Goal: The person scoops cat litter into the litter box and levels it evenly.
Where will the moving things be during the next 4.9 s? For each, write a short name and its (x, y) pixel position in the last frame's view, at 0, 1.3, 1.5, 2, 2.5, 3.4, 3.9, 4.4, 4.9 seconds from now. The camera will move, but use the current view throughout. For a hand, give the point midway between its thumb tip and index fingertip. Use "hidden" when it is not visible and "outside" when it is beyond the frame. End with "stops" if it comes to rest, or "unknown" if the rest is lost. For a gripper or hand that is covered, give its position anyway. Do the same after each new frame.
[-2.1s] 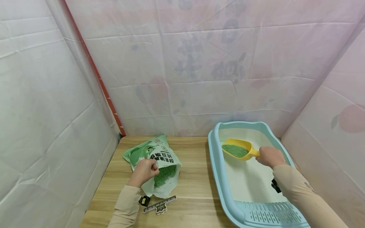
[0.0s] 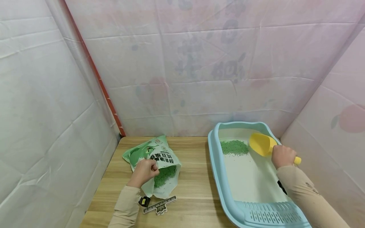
yellow plastic scoop: (265, 146) (259, 150) (258, 150) (256, 152) (254, 151) (247, 147) (241, 147) (232, 150) (219, 158)
right hand: (287, 156) (284, 166) (284, 167) (284, 171) (283, 172) (279, 169) (273, 170) (264, 173) (252, 177)

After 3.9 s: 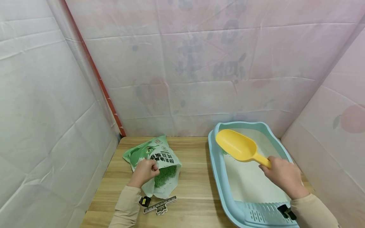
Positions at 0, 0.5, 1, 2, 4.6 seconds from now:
yellow plastic scoop: (241, 148) (232, 151) (219, 159) (204, 178) (174, 182)
right hand: (274, 171) (265, 173) (252, 177) (235, 194) (194, 200)

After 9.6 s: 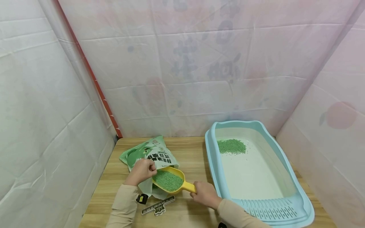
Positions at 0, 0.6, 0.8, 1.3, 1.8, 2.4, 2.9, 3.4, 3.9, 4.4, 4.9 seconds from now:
yellow plastic scoop: (173, 181) (177, 184) (178, 184) (181, 184) (185, 184) (193, 177) (204, 168) (213, 161) (221, 157) (229, 154) (234, 152)
right hand: (198, 197) (206, 200) (208, 200) (213, 200) (219, 199) (227, 194) (237, 187) (246, 182) (253, 179) (261, 178) (266, 176)

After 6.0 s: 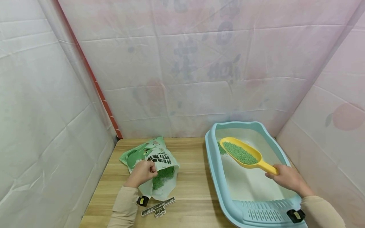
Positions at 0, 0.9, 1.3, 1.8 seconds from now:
yellow plastic scoop: (246, 155) (244, 162) (241, 164) (240, 165)
right hand: (278, 178) (275, 180) (271, 179) (270, 177)

